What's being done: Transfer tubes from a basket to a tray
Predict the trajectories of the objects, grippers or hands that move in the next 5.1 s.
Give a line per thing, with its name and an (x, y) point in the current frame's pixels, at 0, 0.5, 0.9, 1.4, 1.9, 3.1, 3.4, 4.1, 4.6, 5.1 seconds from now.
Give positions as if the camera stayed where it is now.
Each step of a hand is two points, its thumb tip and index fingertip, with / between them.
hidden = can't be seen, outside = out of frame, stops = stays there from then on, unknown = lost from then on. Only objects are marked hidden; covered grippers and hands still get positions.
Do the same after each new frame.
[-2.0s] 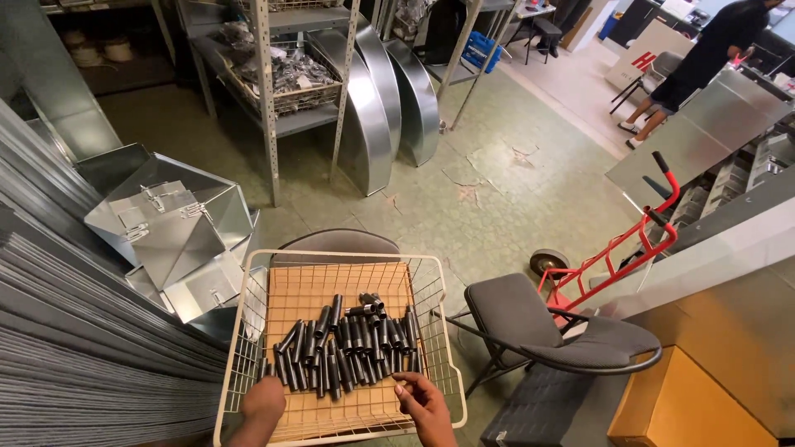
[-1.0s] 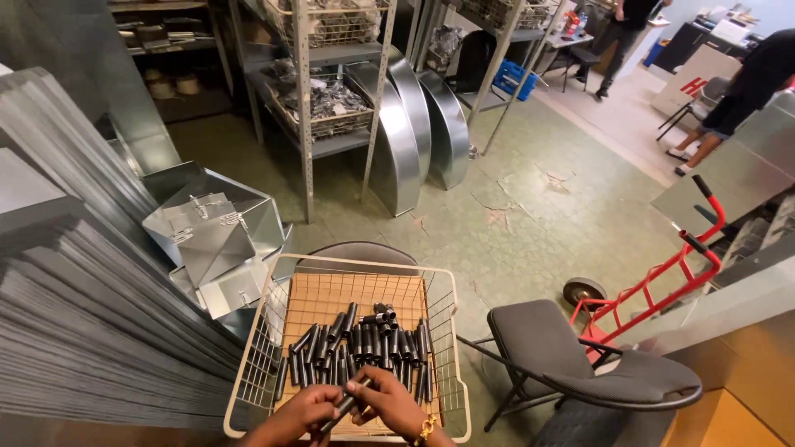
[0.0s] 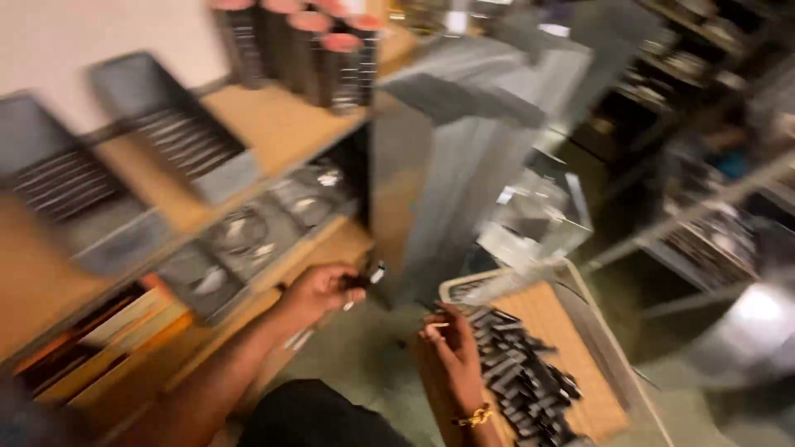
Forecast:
black metal tube: (363, 277) (107, 174) (152, 191) hidden hidden hidden hidden hidden hidden hidden
black metal tube: (467, 309) (467, 309) (467, 309) (467, 309) (467, 309) hidden hidden (458, 328) (458, 377) (421, 342)
left hand: (362, 297)/(365, 281) (115, 199)/(105, 192) (129, 199)/(136, 197) (142, 197)/(143, 203) (148, 207)/(115, 204) (468, 321)/(464, 323) (465, 320)/(462, 319) (471, 321)/(460, 333) (459, 371)/(471, 389) (396, 332)/(401, 310)
right hand: (429, 329)/(436, 305) (308, 297)/(311, 273) (270, 296)/(275, 272) (303, 314)/(310, 290) (375, 354)/(382, 331) outside/(560, 436) (564, 431)/(571, 423) (562, 422)/(564, 414) (496, 376)/(493, 380) (437, 342)/(441, 340)

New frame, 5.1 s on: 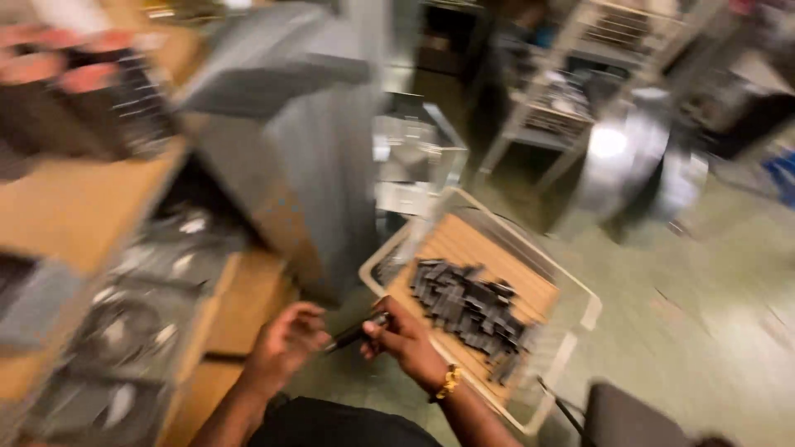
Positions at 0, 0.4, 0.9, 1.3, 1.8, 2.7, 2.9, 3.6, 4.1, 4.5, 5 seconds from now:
black metal tube: (355, 333) (160, 353) outside outside hidden hidden hidden hidden hidden hidden hidden
black metal tube: hidden hidden hidden hidden hidden hidden hidden hidden (484, 306) (482, 331) (430, 323)
left hand: (326, 340)/(322, 316) (183, 369)/(178, 351) outside outside outside (450, 346)/(447, 341) (462, 333)/(450, 330) (469, 335)/(465, 324) (476, 304)/(470, 303) (473, 321)/(457, 328) (420, 334)/(432, 313)
right hand: (366, 328)/(369, 322) (211, 341)/(215, 337) outside (30, 371)/(4, 346) (218, 337)/(211, 315) (483, 367)/(490, 350) (488, 367)/(495, 354) (514, 369)/(518, 364) (511, 358)/(512, 354) (494, 339)/(493, 338) (433, 328)/(436, 327)

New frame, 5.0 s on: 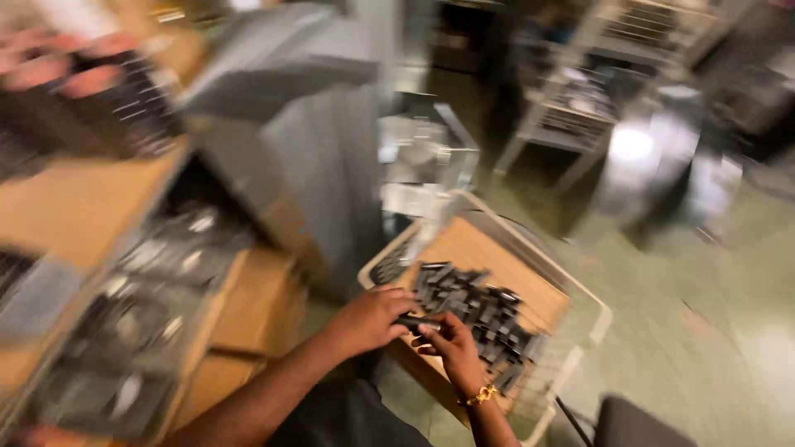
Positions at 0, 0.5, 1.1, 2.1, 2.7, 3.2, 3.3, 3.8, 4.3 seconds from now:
black metal tube: (417, 323) (231, 288) outside (62, 266) hidden hidden hidden hidden hidden
left hand: (407, 334)/(420, 313) (229, 298)/(227, 281) outside (39, 290)/(47, 299) (126, 290)/(129, 275) (405, 300)/(407, 292) (421, 297)/(420, 290) (426, 275)/(426, 271) (429, 281)/(428, 281)
right hand: (421, 329)/(425, 328) (320, 303)/(322, 264) (180, 256)/(188, 222) (91, 277)/(83, 234) (286, 283)/(305, 254) (447, 336)/(471, 310) (470, 341)/(493, 317) (496, 355)/(520, 333) (496, 362)/(523, 354)

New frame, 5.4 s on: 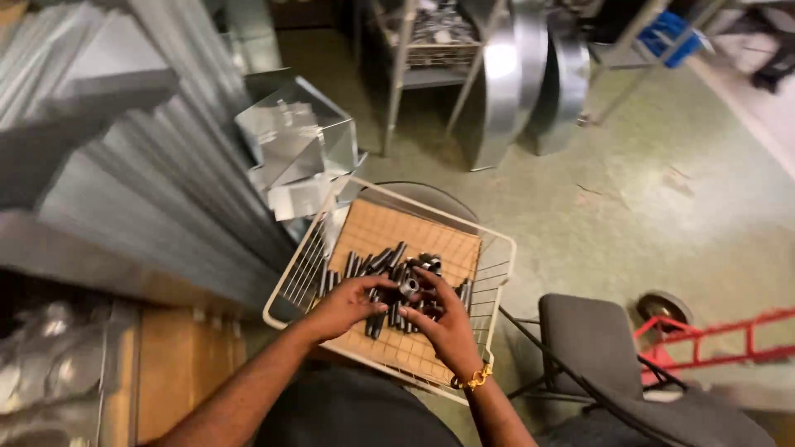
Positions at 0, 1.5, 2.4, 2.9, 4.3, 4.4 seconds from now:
black metal tube: (407, 287) outside hidden hidden hidden hidden
left hand: (388, 308)/(397, 288) outside outside outside (340, 327)/(339, 286) (344, 330)/(344, 277)
right hand: (399, 310)/(412, 268) outside outside (228, 436)/(229, 412) (397, 334)/(402, 322) (395, 334)/(401, 321)

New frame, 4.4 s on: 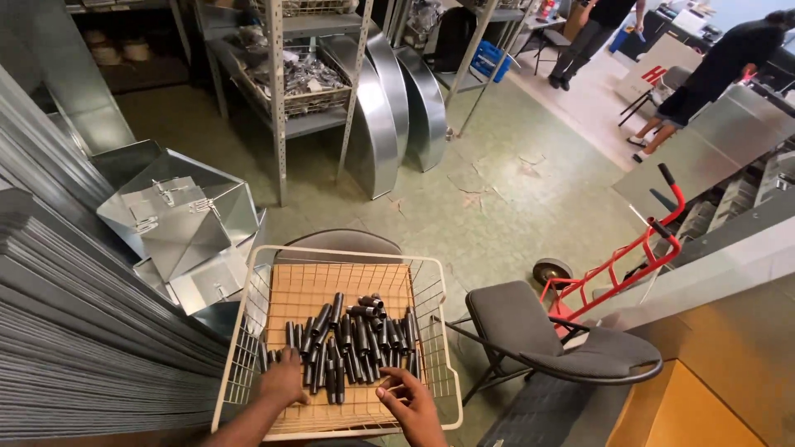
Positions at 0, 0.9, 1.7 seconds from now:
black metal tube: (291, 335) (291, 333) (379, 347)
left hand: (312, 404)/(295, 349) (282, 379)/(300, 333) (378, 392)/(392, 303)
right hand: (379, 388)/(379, 374) (385, 385)/(387, 370) (385, 339)/(374, 342)

